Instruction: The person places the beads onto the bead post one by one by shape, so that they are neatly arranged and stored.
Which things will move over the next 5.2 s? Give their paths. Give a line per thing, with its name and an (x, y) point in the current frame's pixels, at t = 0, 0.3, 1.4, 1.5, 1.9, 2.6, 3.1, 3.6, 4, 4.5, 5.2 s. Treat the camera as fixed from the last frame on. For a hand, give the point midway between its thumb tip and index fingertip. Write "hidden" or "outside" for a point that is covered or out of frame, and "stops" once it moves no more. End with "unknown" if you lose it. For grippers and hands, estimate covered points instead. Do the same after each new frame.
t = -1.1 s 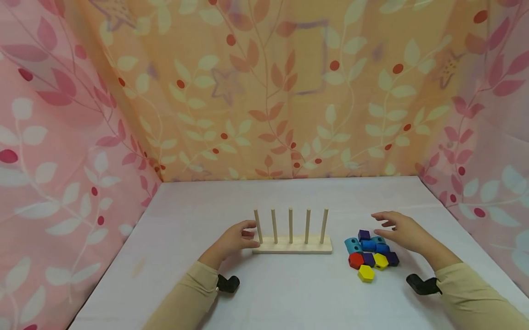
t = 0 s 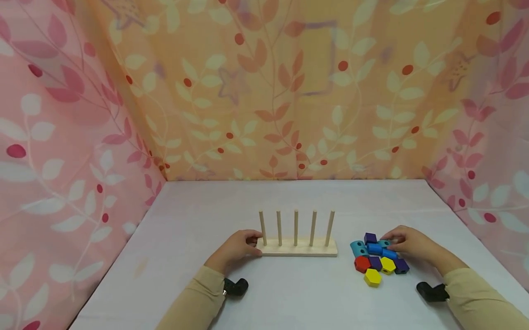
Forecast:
teal half-round bead: (385, 243) (385, 240) (332, 195) (325, 193) (294, 195) (261, 204) (258, 209) (260, 214) (261, 220) (263, 232) (265, 243)
right hand: (386, 248) (385, 244) (334, 197) (327, 194) (295, 197) (261, 205) (256, 209) (259, 214) (264, 217) (265, 234) (268, 240)

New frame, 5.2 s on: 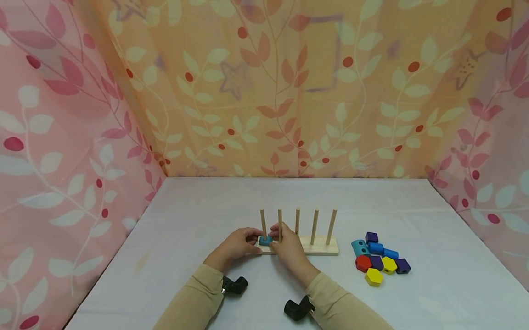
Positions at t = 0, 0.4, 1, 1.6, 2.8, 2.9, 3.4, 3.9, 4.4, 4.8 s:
right hand: (269, 238) (270, 237) (270, 235) (278, 232) (356, 230) (358, 235) (361, 245) stops

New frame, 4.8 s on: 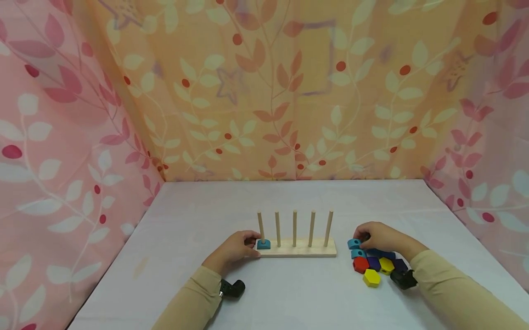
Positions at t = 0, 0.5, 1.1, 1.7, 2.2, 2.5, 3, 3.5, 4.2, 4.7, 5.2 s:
teal half-round bead: (354, 244) (353, 221) (334, 197) (303, 195) (275, 200) (263, 205) (256, 208) (258, 215) (261, 226) (263, 239) (263, 240)
right hand: (357, 248) (355, 224) (338, 199) (305, 196) (277, 202) (265, 206) (258, 209) (259, 215) (263, 226) (266, 238) (266, 237)

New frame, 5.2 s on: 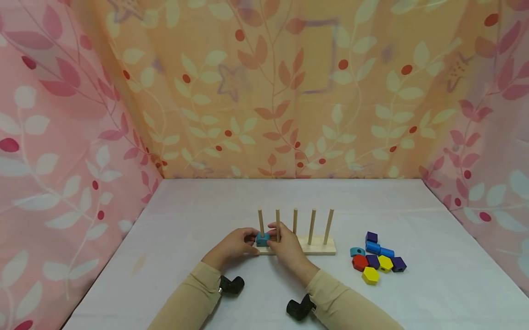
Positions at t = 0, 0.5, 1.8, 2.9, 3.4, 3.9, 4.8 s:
teal half-round bead: (357, 251) (357, 251) (357, 251) (356, 249) (354, 248) (352, 218) (320, 187)
right hand: (267, 235) (270, 233) (356, 244) (357, 252) (358, 252) (355, 222) (322, 188)

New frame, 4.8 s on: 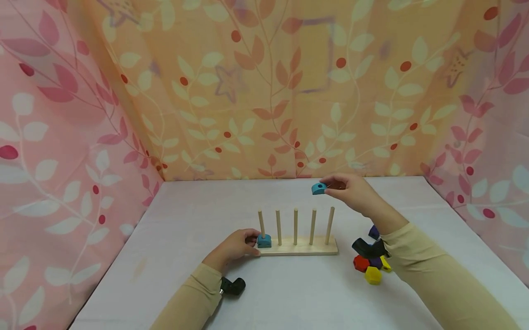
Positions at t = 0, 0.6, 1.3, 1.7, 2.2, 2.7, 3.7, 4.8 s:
teal half-round bead: (319, 188) (287, 192) (261, 200) (260, 206) (259, 214) (262, 226) (263, 236) (264, 235)
right hand: (322, 188) (290, 191) (263, 201) (261, 207) (261, 213) (264, 226) (265, 238) (282, 218)

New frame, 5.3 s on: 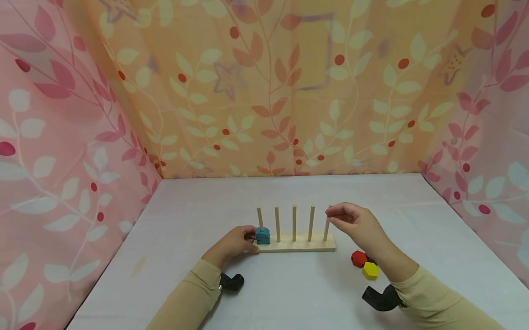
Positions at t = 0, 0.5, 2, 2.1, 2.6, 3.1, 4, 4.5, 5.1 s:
purple cube bead: (372, 257) (372, 257) (372, 255) (372, 254) (368, 236) (349, 211) (285, 202) (277, 206) (277, 215)
right hand: (327, 218) (362, 233) (371, 259) (371, 257) (368, 237) (350, 212) (284, 203) (275, 205) (279, 211)

